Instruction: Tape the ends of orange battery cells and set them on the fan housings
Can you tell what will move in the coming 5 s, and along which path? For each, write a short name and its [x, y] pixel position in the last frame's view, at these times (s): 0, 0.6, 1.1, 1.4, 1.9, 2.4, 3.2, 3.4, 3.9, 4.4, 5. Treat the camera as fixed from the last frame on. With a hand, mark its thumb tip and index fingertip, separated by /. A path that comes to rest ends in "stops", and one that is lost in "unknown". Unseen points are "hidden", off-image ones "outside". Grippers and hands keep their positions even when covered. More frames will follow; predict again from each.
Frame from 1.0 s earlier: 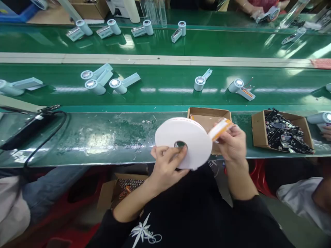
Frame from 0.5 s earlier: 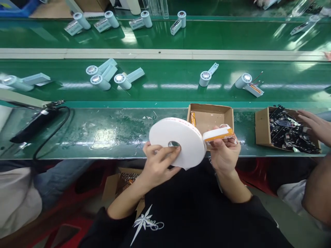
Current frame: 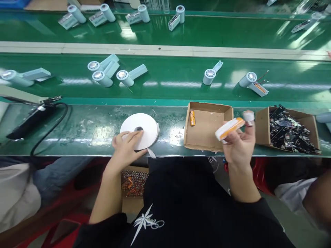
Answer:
orange battery cell: [230, 128] [198, 143] [241, 128] [266, 125] [274, 127] [275, 136] [219, 168] [219, 168] [227, 150] [236, 153] [292, 133]
left hand: [146, 146]/[144, 133] [194, 158]/[203, 158] [205, 154]/[209, 158] [206, 129]/[197, 126] [210, 126]/[206, 130] [206, 130]/[204, 133] [211, 158]/[211, 156] [209, 156]/[206, 159] [211, 147]/[203, 151] [218, 143]/[208, 149] [247, 82]/[246, 76]
right hand: [230, 131]/[239, 114] [200, 146]/[211, 134] [228, 134]/[241, 125] [239, 138]/[254, 130] [262, 140]/[252, 131] [250, 155]/[267, 142] [212, 168]/[214, 172] [219, 176]/[216, 172] [226, 158]/[226, 147] [230, 165]/[230, 156] [256, 149]/[264, 142]

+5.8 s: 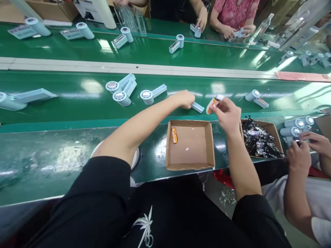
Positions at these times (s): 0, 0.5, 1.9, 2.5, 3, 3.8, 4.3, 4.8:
white foam tape roll: [118, 153] [118, 153] [119, 152] [126, 155] [109, 153] [117, 148] [129, 146] [123, 154]
orange battery cell: [212, 105] [204, 103] hidden [185, 119] stops
orange battery cell: [174, 135] [174, 135] [174, 135] [174, 135] [174, 135] [174, 135] [174, 135] [182, 141]
light blue fan housing: [194, 105] [197, 105] [203, 101] [180, 113] stops
left hand: [187, 108]/[189, 106] [195, 100]/[197, 101] [122, 166]/[125, 153] [131, 177]/[128, 159] [125, 172]/[100, 161] [135, 166]/[115, 151] [138, 167]/[127, 151] [135, 173]/[130, 156]
right hand: [210, 106]/[214, 97] [204, 104]/[204, 102] [206, 104]/[206, 105] [163, 185]/[163, 173] [140, 220]/[154, 220] [174, 134]/[181, 137] [180, 130]/[184, 134] [182, 143]/[177, 139]

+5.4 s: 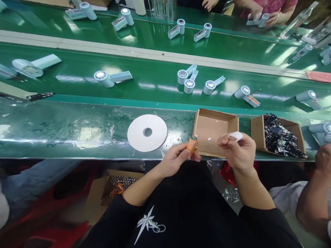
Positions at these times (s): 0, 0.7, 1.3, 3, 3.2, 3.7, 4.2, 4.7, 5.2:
white foam tape roll: [147, 132] [147, 132] [147, 132] [171, 140] [170, 141] [177, 146] [178, 145] [162, 141] [156, 137]
orange battery cell: [192, 145] [194, 155] [194, 151] [200, 137] [201, 145] [201, 154] [201, 150] [201, 146] [203, 138]
left hand: [190, 151]/[198, 151] [189, 151]/[199, 160] [181, 150]/[186, 157] [161, 153]/[174, 149] [156, 153]/[171, 152] [163, 158]/[171, 156] [162, 158]/[171, 158] [151, 150]/[165, 152] [152, 149]/[164, 149]
right hand: [224, 143]/[223, 140] [204, 145]/[190, 149] [199, 152]/[197, 142] [199, 133]/[197, 125] [200, 145]/[194, 133] [201, 149]/[197, 143] unknown

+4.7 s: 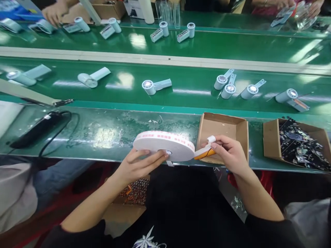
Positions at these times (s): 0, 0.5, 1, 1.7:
white foam tape roll: [164, 146] [159, 142] [169, 144] [165, 131]
orange battery cell: [205, 153] [208, 145] [212, 138] [269, 147]
left hand: [154, 155]/[168, 157] [156, 154]/[167, 154] [174, 159]/[179, 153] [214, 121]/[220, 112]
right hand: [210, 143]/[204, 144] [209, 145]/[214, 134] [216, 138]/[222, 123] [269, 147]/[282, 143]

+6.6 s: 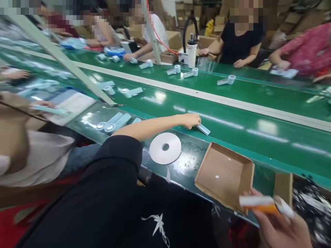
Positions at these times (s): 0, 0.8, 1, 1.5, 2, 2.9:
orange battery cell: [260, 205] [208, 134] [214, 131] [217, 133] [221, 135] hidden
light blue fan housing: [199, 125] [206, 129] [209, 132] [212, 132] [216, 133] [218, 136]
left hand: [197, 132]/[199, 129] [208, 125]/[209, 125] [208, 125]/[209, 126] [216, 127]/[213, 126] [217, 127]/[215, 127] [220, 129]/[221, 129]
right hand: [246, 204]/[263, 191] [210, 136]/[209, 134] [211, 135]/[211, 131] [207, 134]/[209, 131] [217, 131]/[216, 133] [218, 138]/[218, 137]

